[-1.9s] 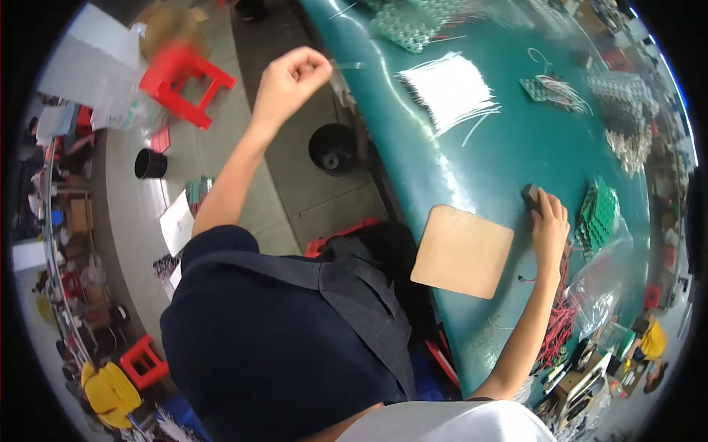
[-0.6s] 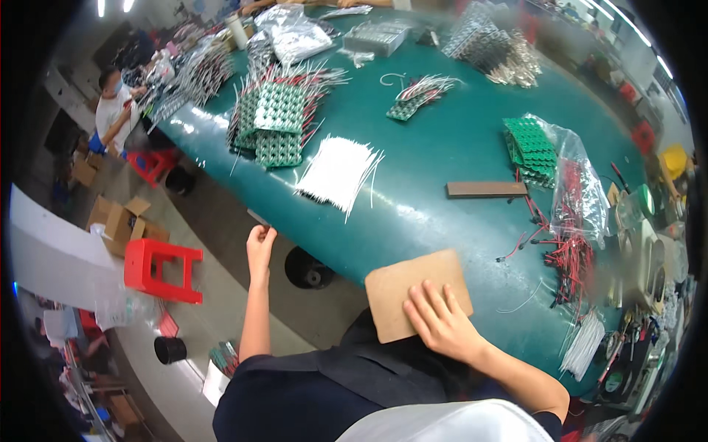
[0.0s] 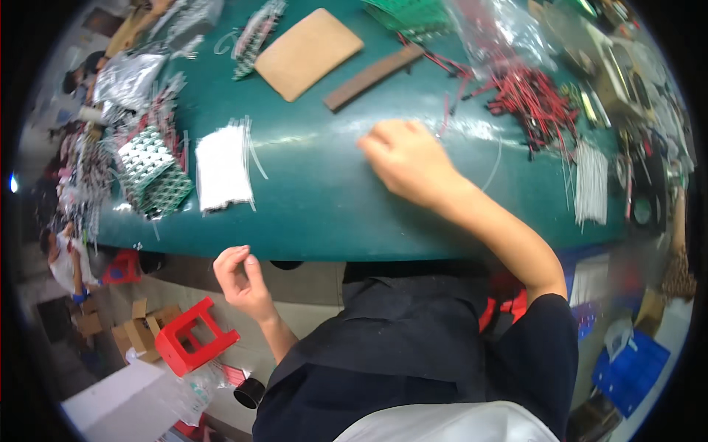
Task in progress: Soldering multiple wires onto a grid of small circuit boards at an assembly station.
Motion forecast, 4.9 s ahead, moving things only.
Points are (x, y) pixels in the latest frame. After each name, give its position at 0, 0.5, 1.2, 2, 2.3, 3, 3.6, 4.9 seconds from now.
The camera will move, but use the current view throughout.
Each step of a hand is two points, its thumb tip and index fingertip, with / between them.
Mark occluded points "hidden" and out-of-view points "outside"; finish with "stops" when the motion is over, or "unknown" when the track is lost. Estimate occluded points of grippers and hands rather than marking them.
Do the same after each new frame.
dark brown bar: (374, 76) (374, 76) (374, 76) (374, 76) (374, 76) (374, 76) (398, 73) (312, 104)
green circuit board panel: (407, 11) (407, 11) (407, 11) (407, 11) (407, 11) (407, 11) (414, 3) (395, 204)
red-black connector wire: (446, 116) (446, 116) (446, 144) (443, 173) (443, 173) (440, 130) (451, 101) (454, 194)
single thin white wire: (494, 164) (494, 164) (505, 127) (466, 141) hidden hidden hidden hidden
left hand: (250, 256)/(244, 252) (410, 173)/(418, 164) (432, 148)/(430, 144) (430, 80)/(433, 73) (415, 120)/(417, 112) (433, 132)/(432, 126) (384, 91)/(373, 77) (382, 233)/(405, 224)
right hand: (378, 155)/(371, 138) (500, 152)/(496, 142) (503, 128)/(501, 126) (474, 165)/(468, 161) (622, 177)/(621, 168) (559, 139)/(558, 134) (399, 12)/(409, 4) (450, 237)/(466, 237)

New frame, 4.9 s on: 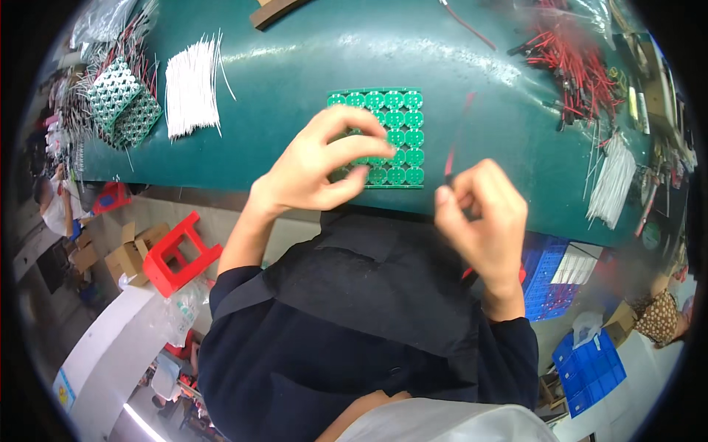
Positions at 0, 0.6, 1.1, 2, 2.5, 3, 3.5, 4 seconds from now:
red-black connector wire: (456, 141) (322, 129) (299, 102) (305, 108) (304, 103) (332, 62) stops
red-black connector wire: (469, 27) (469, 27) (468, 25) (459, 59) (432, 81) (385, 87) (325, 94) (325, 100)
left hand: (357, 170)/(386, 165) (332, 133)/(336, 115) (333, 105)/(327, 93) (338, 106)/(333, 96) (340, 108)/(333, 98) (341, 100)/(316, 83) (356, 106)/(351, 96) (351, 107)/(345, 99)
right hand: (441, 192)/(461, 198) (375, 162)/(378, 149) (504, 49)/(505, 44) (454, 101)/(447, 102) (430, 131)/(427, 127) (414, 133)/(415, 121) (462, 10)/outside (500, 59)/(496, 43)

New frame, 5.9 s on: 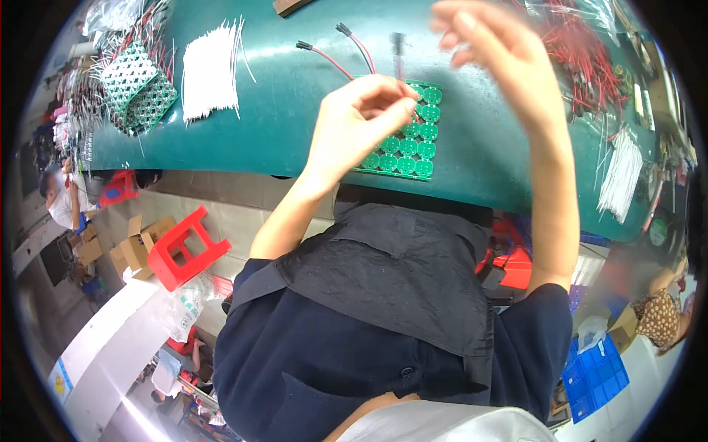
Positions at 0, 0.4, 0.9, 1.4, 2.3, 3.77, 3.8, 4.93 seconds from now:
red-black connector wire: (399, 66) (351, 76) (370, 73) (389, 69) (357, 54) stops
red-black connector wire: hidden hidden (540, 73) (524, 82) (428, 87) (401, 77) (403, 70) (394, 47)
red-black connector wire: hidden hidden hidden hidden hidden (522, 67) (522, 67) (409, 94)
left hand: (412, 107)/(411, 96) (392, 94)/(384, 86) (397, 93)/(387, 84) (402, 92)/(392, 86) (427, 123)/(426, 114) (426, 100)/(413, 92) (428, 100)/(414, 90) (437, 102)/(431, 95)
right hand: (456, 22)/(440, 13) (500, 31)/(512, 23) (540, 75)/(542, 75) (527, 89)/(527, 68) (443, 93)/(439, 84) (519, 97)/(523, 88) (518, 98)/(521, 88) (541, 128)/(529, 120)

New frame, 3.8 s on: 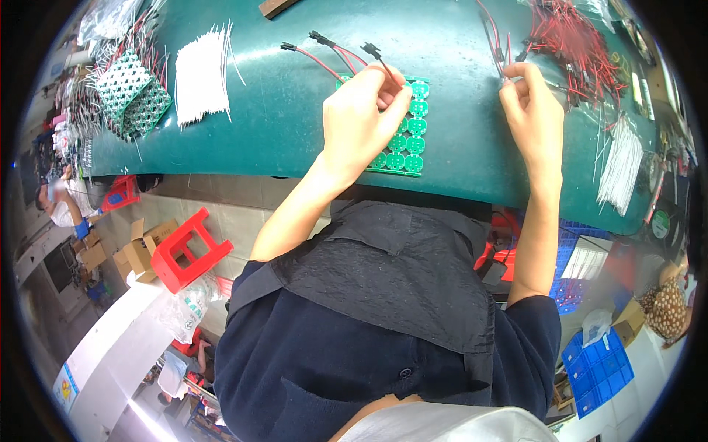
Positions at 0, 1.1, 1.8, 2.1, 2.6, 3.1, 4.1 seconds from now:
red-black connector wire: (384, 64) (375, 41) stops
red-black connector wire: (508, 53) (388, 88) (396, 94) (396, 101) (402, 97) (412, 43) (399, 40)
left hand: (412, 93)/(397, 84) (421, 94)/(414, 88) (420, 94)/(412, 91) (417, 93)/(408, 92) (422, 94)/(414, 92) (421, 84)/(397, 77) (311, 126)/(309, 116)
right hand: (507, 86)/(509, 75) (532, 115)/(519, 108) (527, 114)/(514, 108) (525, 113)/(514, 108) unknown

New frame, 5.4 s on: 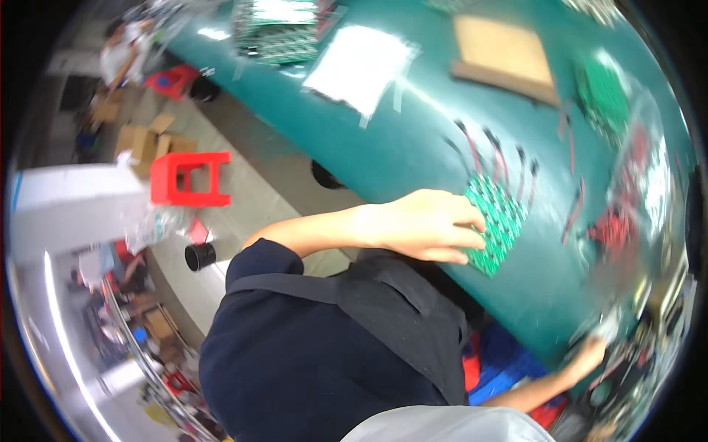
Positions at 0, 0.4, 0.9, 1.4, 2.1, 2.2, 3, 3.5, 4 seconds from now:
small bunch of white wires: hidden hidden (332, 81) (333, 79) (426, 128) (424, 132) (506, 232) (494, 221) (412, 147)
small bunch of grey wires: hidden hidden (605, 323) (594, 294) (583, 280) (579, 284) (566, 257) (561, 251) (569, 262)
left hand: (459, 251)/(476, 236) (349, 71)/(338, 70) (339, 73)/(333, 73) (340, 65)/(339, 70) (430, 137)/(431, 128) (429, 141)/(430, 132) (487, 259)/(490, 256) (481, 243)/(484, 243) (437, 166)/(440, 157)
right hand: (593, 334)/(593, 340) (588, 333)/(595, 339) (601, 334)/(600, 330) (580, 289)/(579, 285) (576, 274)/(579, 269) (572, 275)/(574, 268) (547, 251)/(547, 240) (540, 251)/(540, 240) (543, 244)/(548, 240)

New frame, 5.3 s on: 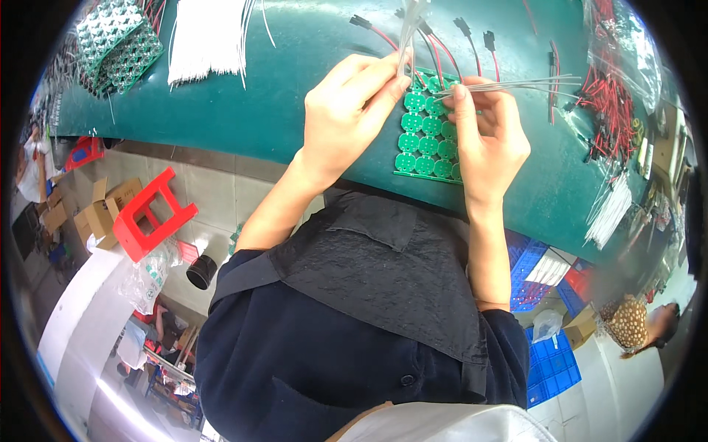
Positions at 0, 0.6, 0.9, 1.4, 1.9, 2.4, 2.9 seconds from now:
small bunch of white wires: (409, 33) (398, 53) (404, 59) (416, 49) (429, 58) (429, 41) (390, 58)
small bunch of grey wires: (507, 86) (501, 86) (497, 81) (499, 72) (495, 87) (535, 97) (487, 109)
left hand: (404, 82)/(408, 53) (421, 86)/(420, 71) (422, 88)/(419, 76) (425, 85)/(419, 75) (434, 96)/(441, 69) (424, 83)/(427, 57) (386, 85)/(390, 65)
right hand: (458, 89)/(466, 83) (457, 89)/(462, 82) (453, 89)/(461, 81) (449, 87)/(457, 76) (469, 93)/(473, 75) (498, 102)/(497, 99) (478, 116)/(481, 112)

